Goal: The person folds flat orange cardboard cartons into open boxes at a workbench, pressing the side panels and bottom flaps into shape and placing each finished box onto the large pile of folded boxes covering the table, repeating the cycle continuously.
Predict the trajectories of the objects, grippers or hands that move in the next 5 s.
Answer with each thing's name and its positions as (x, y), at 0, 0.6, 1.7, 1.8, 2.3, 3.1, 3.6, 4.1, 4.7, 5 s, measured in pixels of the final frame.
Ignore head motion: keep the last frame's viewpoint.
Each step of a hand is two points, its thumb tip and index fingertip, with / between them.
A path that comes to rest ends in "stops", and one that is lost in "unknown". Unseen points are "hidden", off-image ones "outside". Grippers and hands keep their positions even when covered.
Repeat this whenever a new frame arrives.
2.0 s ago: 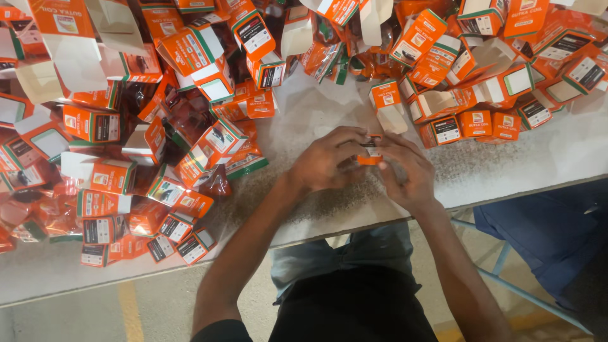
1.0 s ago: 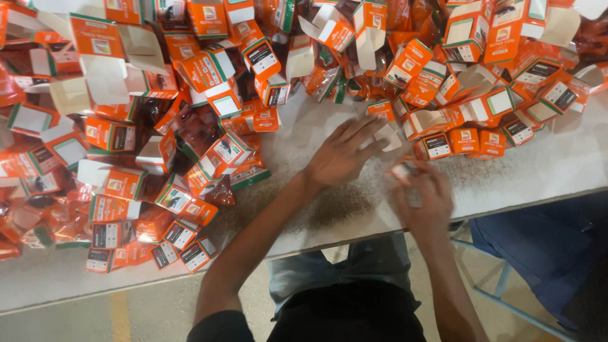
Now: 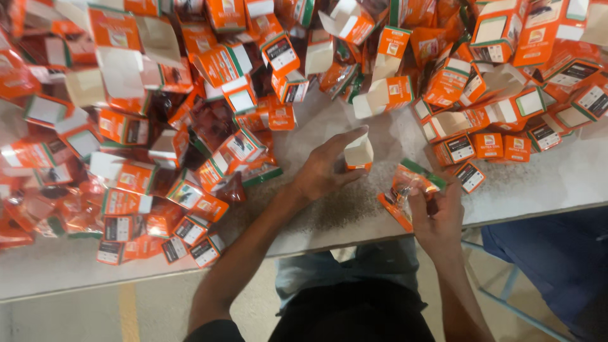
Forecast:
small orange carton: (358, 156) (374, 181) (366, 182) (368, 182) (376, 177) (383, 177) (386, 184) (382, 182) (391, 185) (408, 186)
orange and green plastic packet: (410, 190) (376, 185) (363, 183) (365, 181) hidden hidden hidden hidden hidden hidden
left hand: (364, 174)/(363, 128) (365, 200)/(384, 151) (368, 197)/(387, 156) (371, 197)/(386, 155) (376, 190)/(359, 155) (370, 193)/(375, 168) (357, 199)/(362, 193) (368, 199)/(376, 183) (355, 195)/(375, 177) (351, 166)/(352, 145)
right hand: (411, 190)/(425, 172) (370, 215)/(373, 177) (369, 173)/(372, 164) (369, 174)/(374, 166) (358, 205)/(372, 172) (368, 197)/(378, 172) (381, 195)/(392, 194) (382, 192)/(383, 180) (382, 199)/(392, 188) (381, 159)/(394, 127)

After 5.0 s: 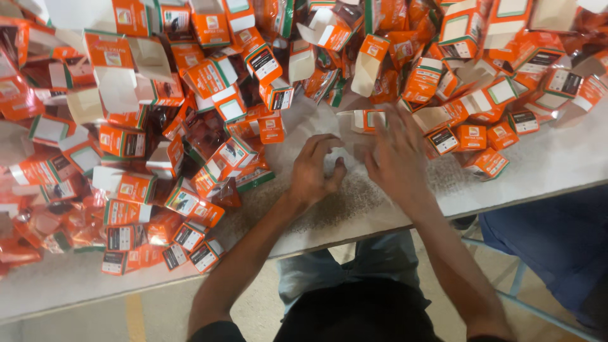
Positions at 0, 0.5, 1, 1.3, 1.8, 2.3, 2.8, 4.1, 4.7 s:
small orange carton: (382, 167) (414, 157) stops
small orange carton: (368, 121) (301, 135) (317, 144) (338, 151) (341, 156) (345, 160) (345, 153) (345, 162) (345, 166)
orange and green plastic packet: hidden hidden (352, 129) (432, 129) (339, 158) (344, 163) (344, 151) hidden hidden
orange and green plastic packet: hidden hidden hidden (404, 153) (418, 158) stops
left hand: (341, 162)/(340, 141) (317, 143)/(288, 115) (331, 154)/(311, 129) (347, 167)/(330, 129) (350, 180)/(345, 148) (351, 183)/(346, 146) (349, 173)/(342, 144) (344, 179)/(336, 156) (343, 179)/(342, 166)
right hand: (370, 153)/(379, 120) (333, 118)/(342, 84) (361, 155)/(366, 136) (426, 130)/(437, 127) (350, 165)/(346, 152) (357, 171)/(351, 159) (338, 180)/(344, 150) (356, 174)/(358, 168) (355, 174)/(351, 163)

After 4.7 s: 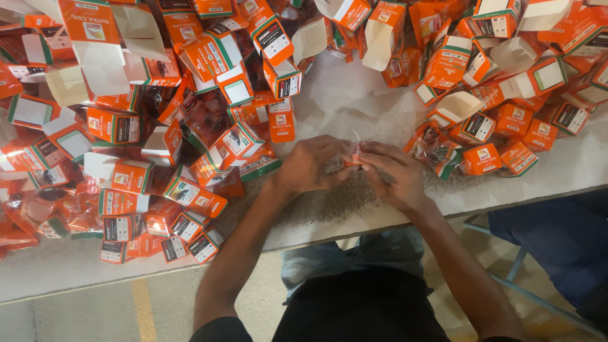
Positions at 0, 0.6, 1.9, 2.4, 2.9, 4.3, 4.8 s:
small orange carton: (355, 156) (357, 153) (583, 162) (583, 143) stops
orange and green plastic packet: (434, 149) (434, 149) (434, 149) (423, 150) (364, 214) (363, 162) (359, 157)
small orange carton: (454, 109) (454, 109) (454, 109) (454, 109) (434, 113) (368, 158) (363, 156)
left hand: (352, 170)/(352, 156) (351, 175)/(353, 162) (365, 181)/(372, 162) (365, 171)/(373, 152) (420, 121)/(436, 95) (366, 182)/(374, 132) (370, 175)/(366, 118)
right hand: (365, 164)/(362, 153) (368, 166)/(364, 157) (558, 158)/(602, 150) (401, 172)/(412, 141) (362, 220)/(359, 198) (368, 162)/(374, 151) (351, 190)/(363, 147)

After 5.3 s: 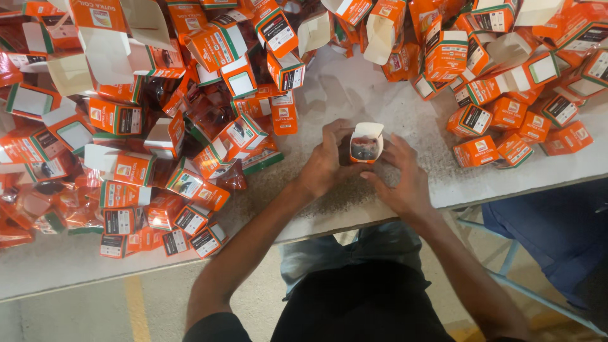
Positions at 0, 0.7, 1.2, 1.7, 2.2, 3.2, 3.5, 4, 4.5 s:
small orange carton: (366, 147) (361, 153) (362, 157) (362, 155) (364, 156) (573, 120) stops
small orange carton: (531, 73) (531, 73) (531, 73) (531, 73) (531, 73) (533, 70) (494, 142) (374, 144) (365, 142)
small orange carton: (483, 90) (483, 90) (483, 90) (483, 90) (483, 90) (483, 90) (460, 119) (413, 145) (376, 166)
left hand: (366, 167)/(345, 123) (350, 169)/(364, 141) (349, 173)/(357, 157) (355, 173)/(359, 159) (341, 182)/(355, 168) (349, 167)/(357, 155) (370, 178)/(368, 126) (359, 153)/(364, 130) (359, 159)/(357, 139)
right hand: (359, 174)/(384, 136) (361, 169)/(368, 151) (374, 172)/(381, 166) (368, 169)/(371, 160) (363, 177)/(365, 167) (520, 94)/(527, 75) (472, 131)/(497, 121) (386, 146)/(401, 146) (390, 158)/(410, 119)

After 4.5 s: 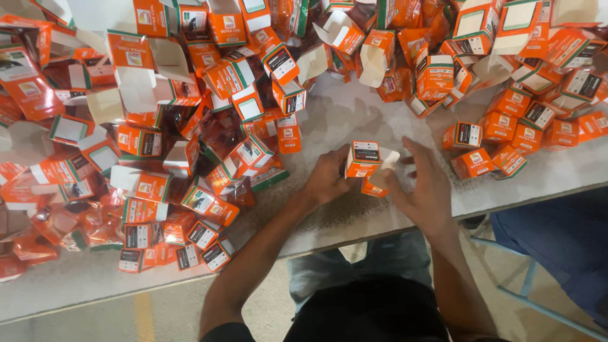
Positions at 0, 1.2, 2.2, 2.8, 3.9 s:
orange and green plastic packet: hidden hidden (423, 148) (367, 167) (363, 169)
left hand: (360, 176)/(358, 158) (366, 179)/(357, 147) (367, 188)/(355, 146) (371, 201)/(369, 158) (365, 194)/(359, 155)
right hand: (389, 174)/(405, 137) outside (440, 143)/(440, 136) (386, 206)/(377, 169) (364, 171)/(369, 158)

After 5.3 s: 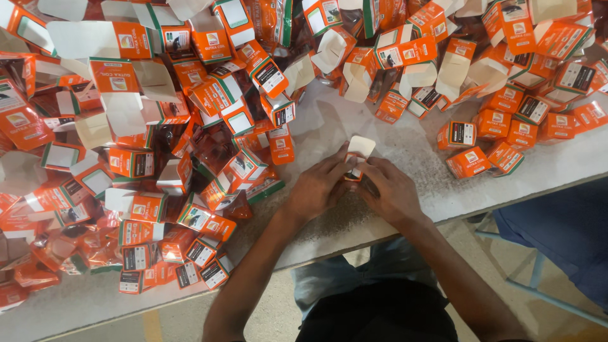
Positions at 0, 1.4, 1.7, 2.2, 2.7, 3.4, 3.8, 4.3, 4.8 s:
small orange carton: (355, 165) (358, 169) (352, 170) (368, 166) (447, 111) stops
small orange carton: (358, 74) (358, 74) (358, 74) (358, 74) (358, 69) (317, 118) (311, 150) (325, 162) (334, 155)
left hand: (353, 187)/(354, 158) (347, 183)/(352, 172) (346, 186)/(347, 175) (339, 179)/(341, 141) (334, 161)/(336, 138) (335, 157)/(289, 126) (328, 171)/(301, 135) (344, 181)/(329, 156) (342, 176)/(327, 133)
right hand: (353, 188)/(358, 163) (364, 176)/(359, 166) (361, 189)/(354, 178) (367, 180)/(373, 166) (351, 90)/(369, 51) (358, 130)/(342, 119) (379, 79)/(448, 43) (359, 95)/(352, 65) (375, 133)/(390, 108)

